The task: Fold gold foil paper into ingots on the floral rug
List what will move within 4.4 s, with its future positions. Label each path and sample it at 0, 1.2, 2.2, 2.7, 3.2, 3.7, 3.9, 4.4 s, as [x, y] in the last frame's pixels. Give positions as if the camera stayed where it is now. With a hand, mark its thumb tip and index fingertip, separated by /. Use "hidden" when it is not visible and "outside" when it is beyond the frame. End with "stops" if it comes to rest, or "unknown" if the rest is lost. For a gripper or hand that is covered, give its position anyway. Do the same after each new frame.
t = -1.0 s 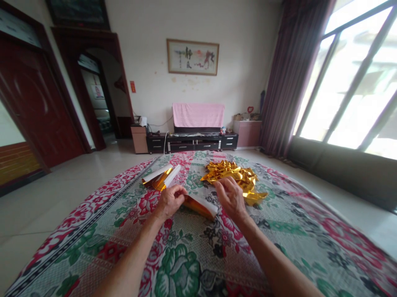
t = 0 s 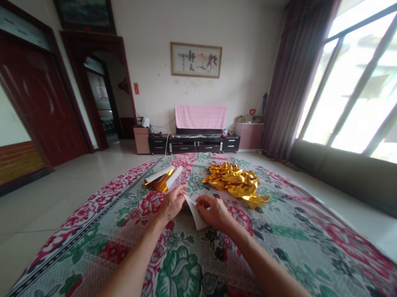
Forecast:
left hand: [183, 195]/[188, 187] [191, 201]/[195, 201] [193, 199]/[193, 200] unknown
right hand: [201, 207]/[196, 205] [200, 212]/[200, 217] [201, 219]/[200, 222] [207, 208]/[211, 217] [207, 207]/[202, 196] [198, 215]/[196, 214] [197, 221]/[198, 219] [197, 229]/[197, 219]

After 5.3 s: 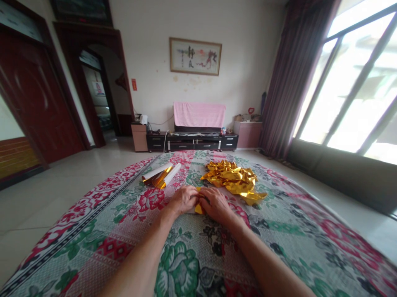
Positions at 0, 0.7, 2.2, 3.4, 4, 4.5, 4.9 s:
left hand: [197, 197]/[202, 198] [197, 200]/[202, 196] [203, 204]/[203, 199] [200, 202]/[203, 196] stops
right hand: [202, 198]/[198, 196] [198, 207]/[199, 197] [203, 216]/[202, 194] [206, 205]/[202, 195] [216, 198]/[207, 198] [205, 206]/[206, 198] [203, 211]/[204, 196]

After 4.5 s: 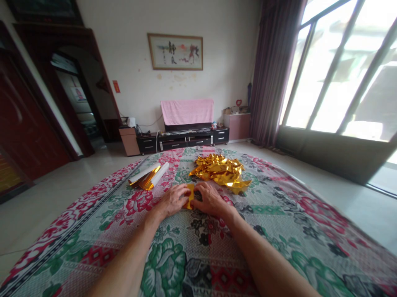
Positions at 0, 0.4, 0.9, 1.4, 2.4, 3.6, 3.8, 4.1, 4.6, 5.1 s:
gold foil paper sheet: [190, 197] [190, 197] [190, 198] [190, 198] [189, 197] [183, 198] stops
left hand: [187, 197]/[190, 193] [186, 198]/[190, 193] [187, 200]/[190, 192] [188, 201]/[190, 192] [189, 200]/[191, 192] [175, 187]/[175, 187] [179, 189]/[178, 188] [178, 188]/[179, 188] [179, 186]/[180, 187] [177, 186]/[179, 179]
right hand: [193, 201]/[193, 193] [192, 206]/[192, 191] [192, 209]/[192, 192] [192, 210]/[192, 191] [193, 201]/[188, 190] [190, 195]/[185, 198] stops

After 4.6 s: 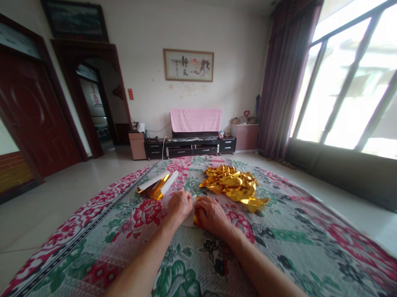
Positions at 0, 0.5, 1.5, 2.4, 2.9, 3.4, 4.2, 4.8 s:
left hand: [189, 198]/[190, 199] [187, 198]/[189, 190] [190, 200]/[194, 200] [191, 201]/[196, 204] [191, 202]/[196, 205] stops
right hand: [201, 209]/[197, 213] [201, 210]/[197, 211] [201, 211]/[196, 211] [199, 205]/[194, 207] [200, 205]/[196, 205] [200, 204]/[196, 207] [199, 204]/[195, 203] [198, 204]/[194, 203]

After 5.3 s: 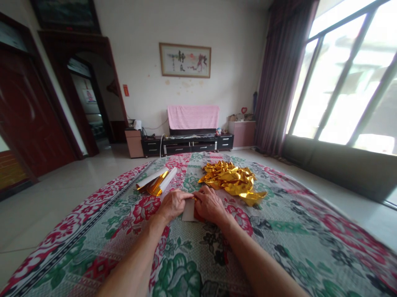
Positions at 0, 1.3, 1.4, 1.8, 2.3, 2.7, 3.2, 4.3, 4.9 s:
left hand: [182, 200]/[194, 196] [182, 225]/[186, 210] [182, 224]/[186, 211] [184, 217]/[186, 214] [178, 215]/[189, 213] [180, 213]/[190, 212] [186, 214]/[191, 216] [190, 212]/[192, 213] [190, 212]/[192, 214]

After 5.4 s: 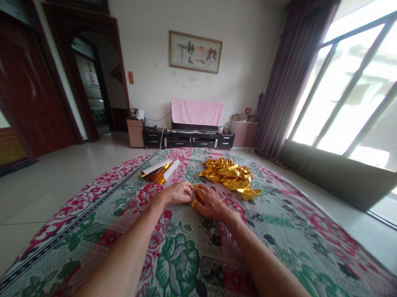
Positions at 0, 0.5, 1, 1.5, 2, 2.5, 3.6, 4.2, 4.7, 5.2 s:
left hand: [191, 201]/[192, 202] [191, 201]/[191, 202] [191, 201]/[192, 202] [191, 201]/[192, 202] [191, 201]/[191, 201] [191, 201]/[192, 201] [191, 201]/[191, 201] [190, 203]/[192, 200] [187, 199]/[195, 194] [180, 192]/[187, 188]
right hand: [196, 203]/[192, 194] [195, 206]/[191, 193] [194, 208]/[191, 194] [194, 208]/[191, 194] [196, 207]/[192, 193] [196, 207]/[193, 203] stops

